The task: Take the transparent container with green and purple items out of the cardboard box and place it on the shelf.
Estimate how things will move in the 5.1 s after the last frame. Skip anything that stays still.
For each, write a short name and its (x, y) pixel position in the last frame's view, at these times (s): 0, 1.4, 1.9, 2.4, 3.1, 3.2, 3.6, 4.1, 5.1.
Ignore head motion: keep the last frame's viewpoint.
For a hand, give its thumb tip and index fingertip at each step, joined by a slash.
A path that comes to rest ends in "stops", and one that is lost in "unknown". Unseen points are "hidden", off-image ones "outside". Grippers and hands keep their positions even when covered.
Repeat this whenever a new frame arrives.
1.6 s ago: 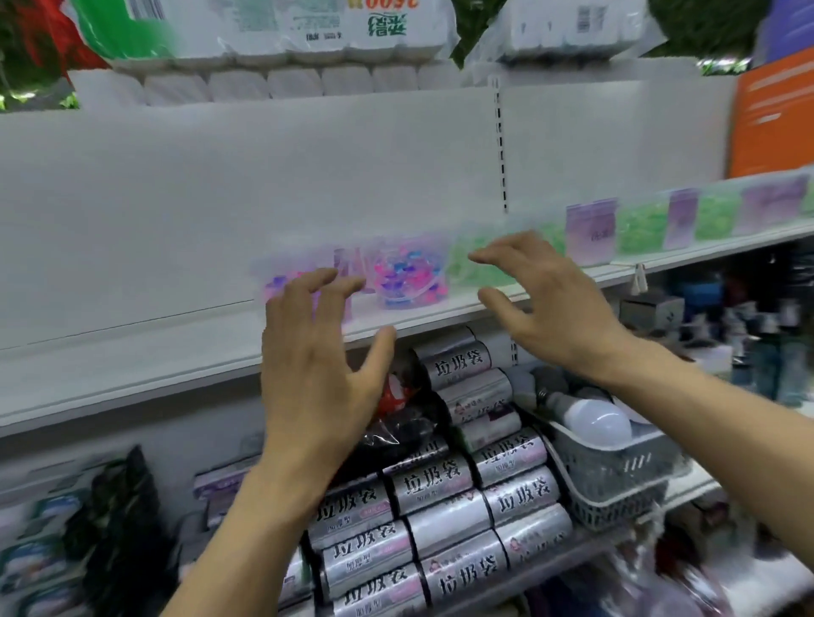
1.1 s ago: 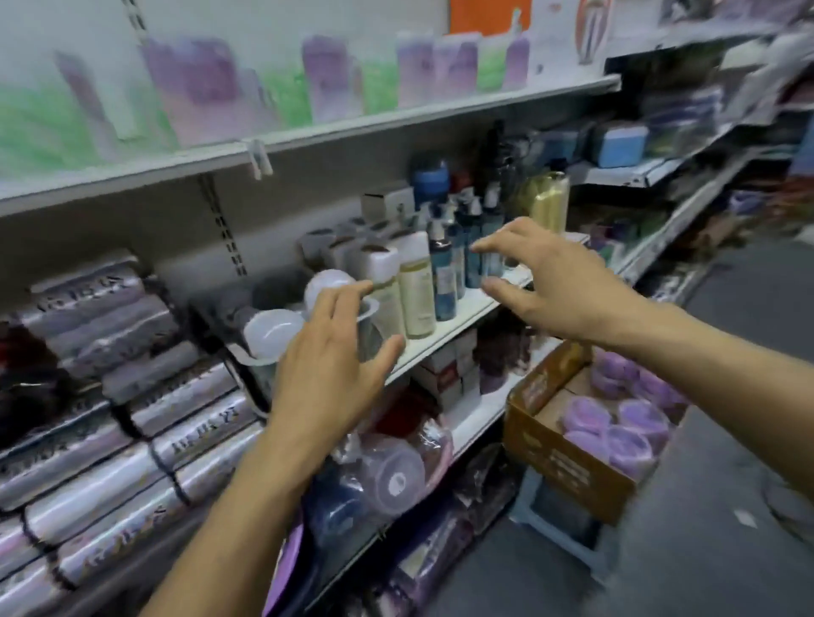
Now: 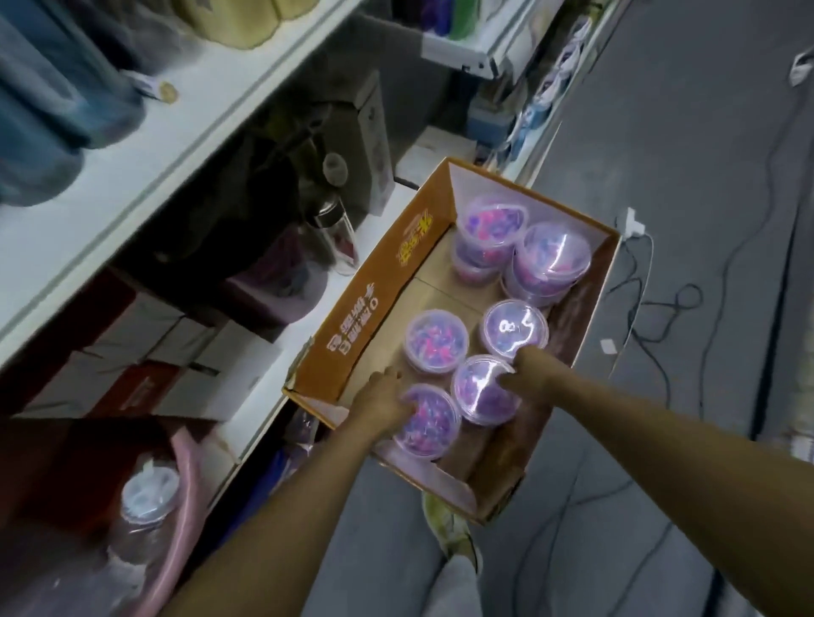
clear tub of pink and purple pods: (426, 421) (366, 400) hidden hidden hidden hidden hidden hidden hidden
clear tub of pink and purple pods: (486, 388) (490, 364) hidden hidden hidden hidden hidden hidden hidden
left hand: (418, 403)/(402, 374) (345, 409)/(320, 408) unknown
right hand: (500, 379)/(517, 373) (529, 353)/(535, 357) outside unknown

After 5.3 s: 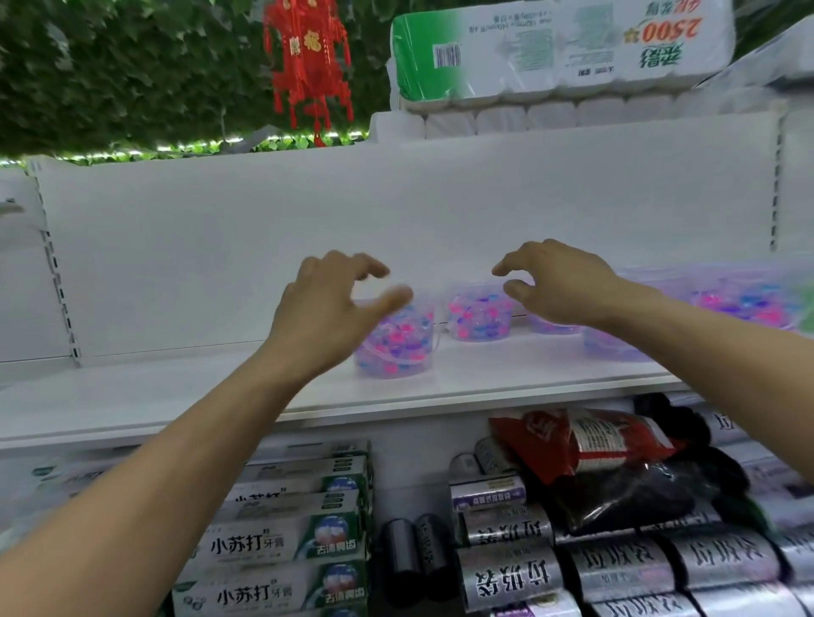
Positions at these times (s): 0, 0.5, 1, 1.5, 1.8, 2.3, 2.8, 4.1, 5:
left hand: (408, 286)/(388, 272) (369, 303)/(400, 289) (417, 305)/(412, 264) outside outside unknown
right hand: (508, 274)/(491, 263) (497, 308)/(475, 275) (497, 295)/(482, 267) outside unknown

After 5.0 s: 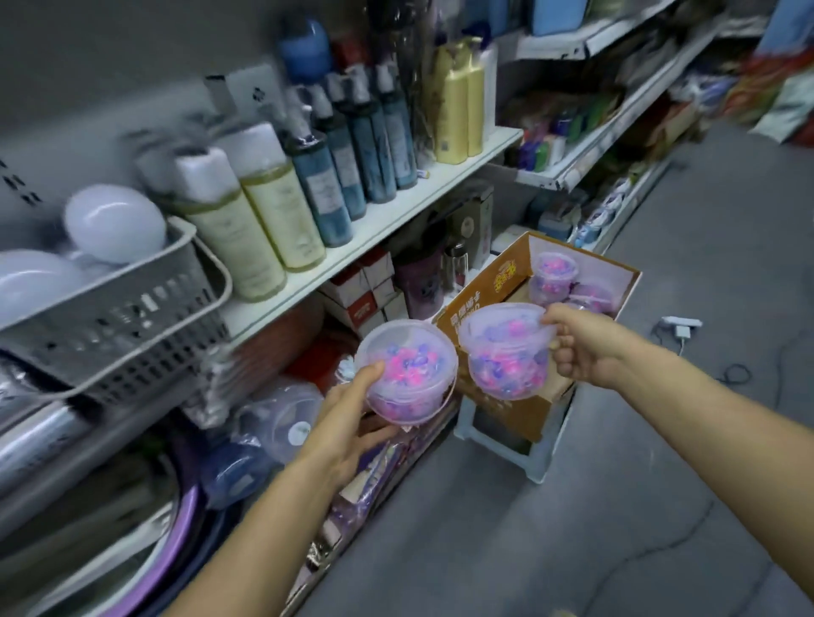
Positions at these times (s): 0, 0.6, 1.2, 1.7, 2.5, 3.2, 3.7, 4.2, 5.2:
clear tub of pink and purple pods: (407, 370) (147, 602) hidden hidden hidden hidden hidden hidden hidden
clear tub of pink and purple pods: (507, 350) (352, 533) hidden hidden hidden hidden hidden hidden hidden
left hand: (386, 365)/(383, 375) outside unknown
right hand: (539, 323)/(557, 327) (411, 495)/(431, 522) unknown

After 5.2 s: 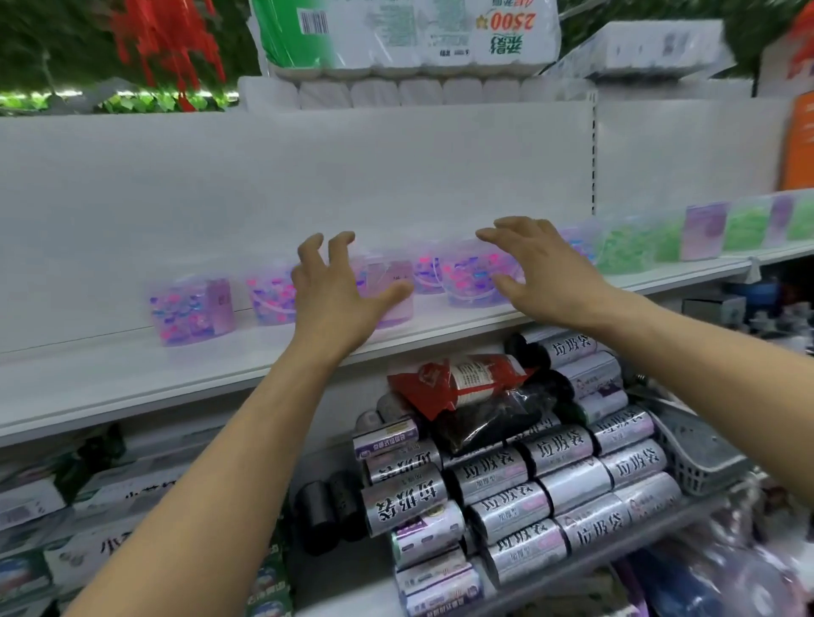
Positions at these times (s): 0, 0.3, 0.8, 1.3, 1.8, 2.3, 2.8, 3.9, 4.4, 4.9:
clear tub of pink and purple pods: hidden hidden outside outside outside outside outside outside outside (557, 496)
left hand: (407, 284)/(358, 239) (538, 329)/(507, 290) outside outside outside outside outside outside outside outside
right hand: (496, 271)/(480, 228) (622, 296)/(603, 256) outside outside outside outside outside outside outside (671, 503)/(656, 485)

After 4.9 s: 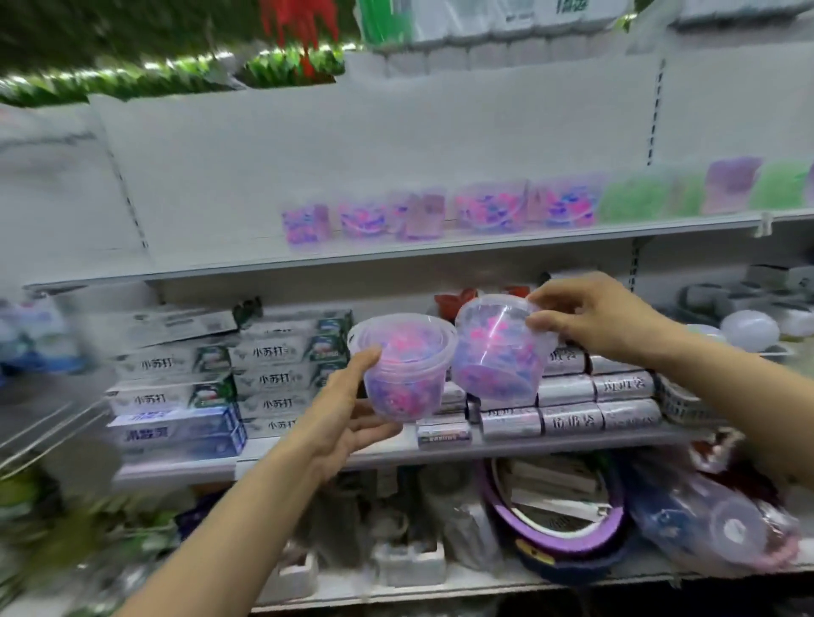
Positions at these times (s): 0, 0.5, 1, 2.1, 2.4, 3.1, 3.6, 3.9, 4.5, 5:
clear tub of pink and purple pods: (404, 364) (267, 258) (202, 231) (275, 227) (282, 224) stops
clear tub of pink and purple pods: (501, 347) (365, 219) (348, 224) (351, 225) stops
left hand: (384, 353)/(385, 365) (237, 240)/(255, 268) (173, 215)/(192, 239) (265, 226)/(258, 202) (267, 223)/(246, 180) (606, 317)/(597, 284) outside outside outside outside
right hand: (526, 321)/(525, 316) (376, 193)/(379, 182) (333, 200)/(331, 187) (336, 204)/(334, 187) (335, 215)/(332, 181) (728, 309)/(720, 263) outside outside outside outside

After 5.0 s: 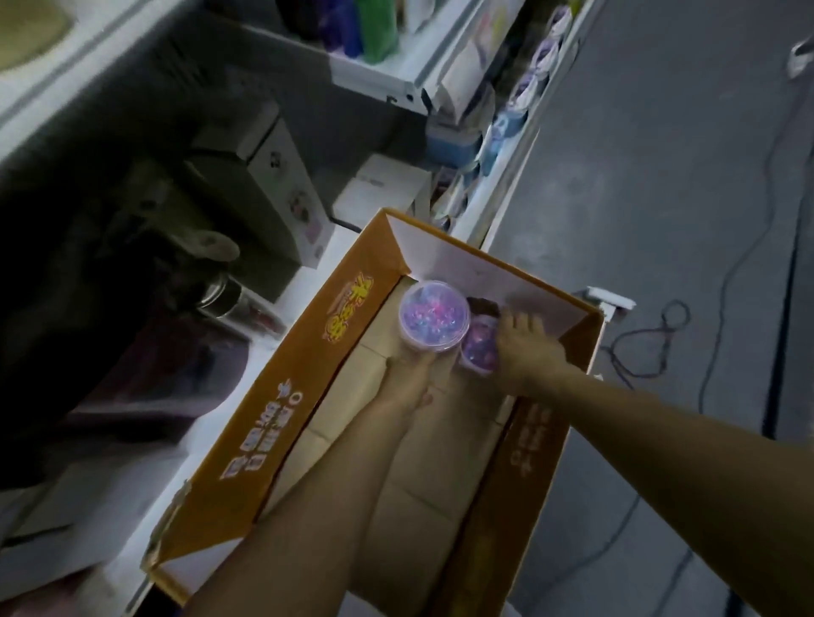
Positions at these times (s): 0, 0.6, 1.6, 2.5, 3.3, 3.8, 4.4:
clear tub of pink and purple pods: (434, 317) (385, 370) hidden hidden hidden hidden hidden
clear tub of pink and purple pods: (482, 343) (462, 367) hidden hidden hidden hidden hidden
left hand: (438, 345)/(435, 354) (375, 385)/(372, 381) unknown
right hand: (475, 372)/(499, 307) (438, 408)/(471, 333) unknown

